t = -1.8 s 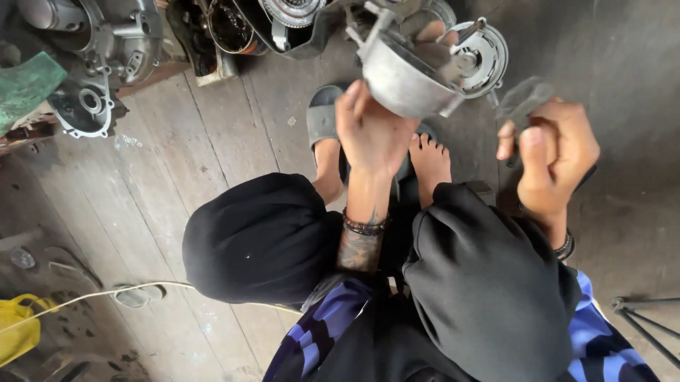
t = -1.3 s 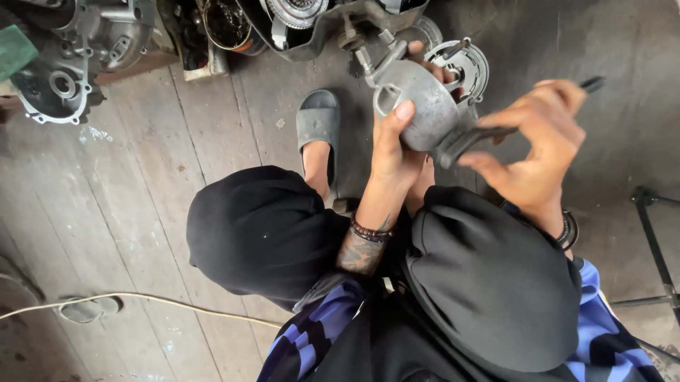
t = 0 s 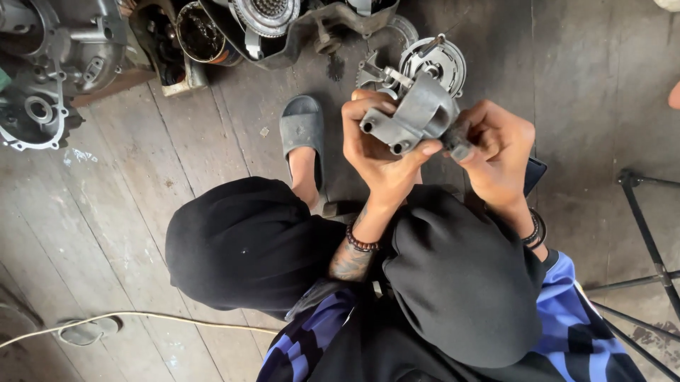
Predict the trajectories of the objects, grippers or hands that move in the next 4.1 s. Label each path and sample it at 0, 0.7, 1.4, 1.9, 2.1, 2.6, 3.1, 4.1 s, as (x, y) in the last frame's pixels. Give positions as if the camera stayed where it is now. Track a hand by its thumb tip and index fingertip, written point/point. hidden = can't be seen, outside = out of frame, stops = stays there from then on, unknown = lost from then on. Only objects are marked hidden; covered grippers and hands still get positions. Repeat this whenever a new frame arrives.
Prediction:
metal gear selector box: (416, 110) (416, 108) (399, 95) (437, 103) (441, 103) (459, 83) (500, 115) (536, 111)
dark bristle brush: (457, 143) (460, 152) (462, 126) (483, 67) (479, 59) (536, 73) (594, 87) (653, 94)
left hand: (448, 141)/(393, 117) (442, 147)/(377, 81) (355, 105)/(378, 69) (405, 114)/(419, 55) (433, 130)/(435, 57) (484, 160)/(414, 69) (505, 192)/(461, 108) (544, 151)/(508, 131)
right hand: (453, 149)/(454, 141) (454, 158)/(463, 145) (461, 125)/(464, 128) (451, 156)/(456, 61) (448, 146)/(447, 93) (507, 149)/(513, 71) (528, 153)/(536, 80) (562, 143)/(566, 69)

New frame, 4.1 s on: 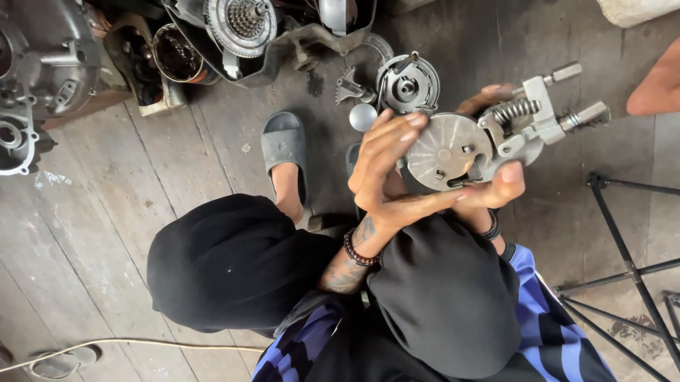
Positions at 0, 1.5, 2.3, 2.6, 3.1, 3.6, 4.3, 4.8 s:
metal gear selector box: (489, 136) (518, 151) (520, 145) (498, 151) (492, 143) (482, 138) (496, 132) (495, 138)
dark bristle brush: (591, 120) (611, 130) (615, 128) (591, 143) (587, 145) (570, 122) (590, 130) (594, 127)
left hand: (497, 176)/(461, 159) (474, 198)/(465, 163) (500, 212)/(470, 156) (514, 196)/(444, 131) (503, 176)/(434, 121) (488, 166)/(432, 133) (496, 160)/(432, 125) (484, 184)/(446, 135)
right hand: (516, 163)/(516, 95) (566, 164)/(526, 97) (566, 155)/(523, 92) (549, 161)/(523, 91) (533, 159)/(516, 94) (523, 142)/(480, 85) (546, 144)/(520, 89) (543, 147)/(509, 96)

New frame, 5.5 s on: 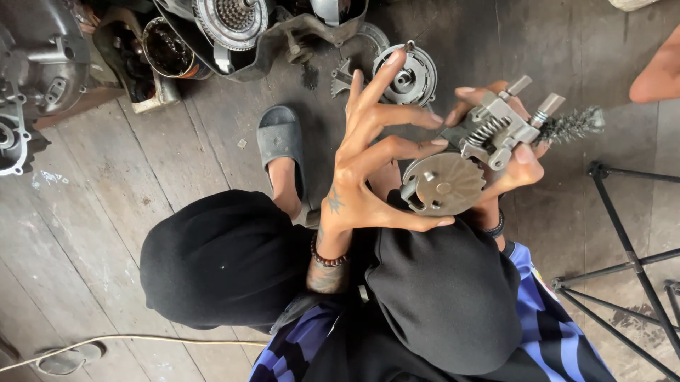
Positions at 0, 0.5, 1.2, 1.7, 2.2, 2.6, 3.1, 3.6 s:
metal gear selector box: (474, 155) (480, 127) (479, 131) (497, 130) (507, 130) (509, 132) (504, 131) (512, 124)
dark bristle brush: (571, 125) (579, 110) (581, 120) (596, 114) (606, 112) (610, 109) (599, 107) (601, 92)
left hand: (455, 212)/(440, 160) (477, 177)/(448, 101) (505, 188)/(434, 113) (525, 164)/(473, 106) (522, 183)/(466, 111) (512, 192)/(482, 117) (508, 179)/(460, 119) (508, 195)/(478, 110)
right hand: (520, 145)/(464, 96) (532, 142)/(509, 89) (519, 155)/(523, 91) (546, 146)/(541, 86) (546, 147)/(531, 90) (551, 145)/(529, 91) (533, 140)/(515, 91) (542, 137)/(521, 90)

